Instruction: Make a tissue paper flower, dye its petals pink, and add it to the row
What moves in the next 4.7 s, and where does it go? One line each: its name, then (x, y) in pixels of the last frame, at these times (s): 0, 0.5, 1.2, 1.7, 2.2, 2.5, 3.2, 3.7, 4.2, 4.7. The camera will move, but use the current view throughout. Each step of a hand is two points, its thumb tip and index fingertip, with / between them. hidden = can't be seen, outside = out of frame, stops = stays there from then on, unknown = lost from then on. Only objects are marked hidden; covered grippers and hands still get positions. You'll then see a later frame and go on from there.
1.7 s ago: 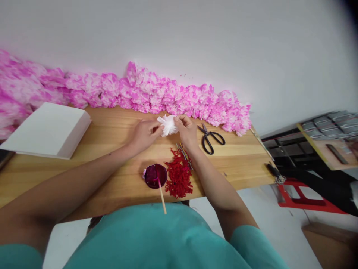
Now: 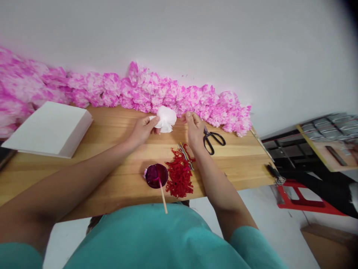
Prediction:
left hand: (161, 117)/(158, 130) (166, 125)/(160, 131) (161, 121)/(158, 127) (164, 121)/(159, 131) (160, 120)/(158, 129) (161, 120)/(160, 128) (163, 123)/(161, 130) (161, 121)/(163, 126) (159, 115)/(162, 128) (164, 125)/(163, 132)
right hand: (187, 112)/(183, 119) (168, 123)/(171, 130) (185, 113)/(182, 119) (169, 122)/(171, 128) (180, 115)/(179, 120) (180, 115)/(181, 125) unknown

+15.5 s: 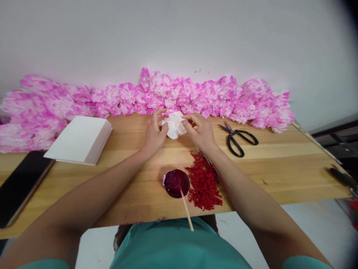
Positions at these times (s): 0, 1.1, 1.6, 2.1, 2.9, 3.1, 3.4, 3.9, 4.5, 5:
left hand: (169, 124)/(166, 111) (168, 130)/(177, 130) (165, 123)/(172, 123) (166, 124)/(173, 123) (171, 124)/(176, 121) (172, 126)/(177, 120) (174, 125)/(176, 120) (180, 130)/(180, 131) stops
right hand: (183, 121)/(179, 122) (185, 118)/(183, 126) (184, 121)/(182, 127) outside (185, 128)/(185, 132) (183, 129)/(186, 133) (182, 130)/(187, 134) (186, 126)/(184, 135) (183, 131)/(179, 133) (183, 131)/(180, 133)

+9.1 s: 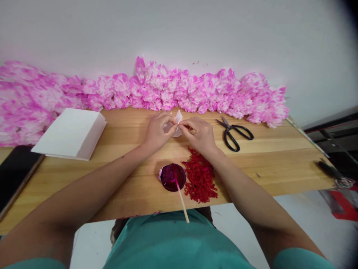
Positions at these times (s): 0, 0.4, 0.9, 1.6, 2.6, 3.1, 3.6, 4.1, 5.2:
left hand: (176, 125)/(175, 126) (177, 125)/(175, 128) (176, 123)/(174, 125) (177, 124)/(175, 125) (171, 116)/(169, 115) (167, 122)/(168, 116) (169, 127)/(176, 128) (172, 129)/(179, 130) (169, 127)/(176, 127)
right hand: (180, 125)/(177, 128) (181, 126)/(178, 129) (182, 124)/(178, 126) (183, 124)/(180, 125) (190, 116)/(189, 118) (195, 153)/(183, 155) (214, 188)/(206, 193) (183, 117)/(183, 120) (184, 122)/(183, 125)

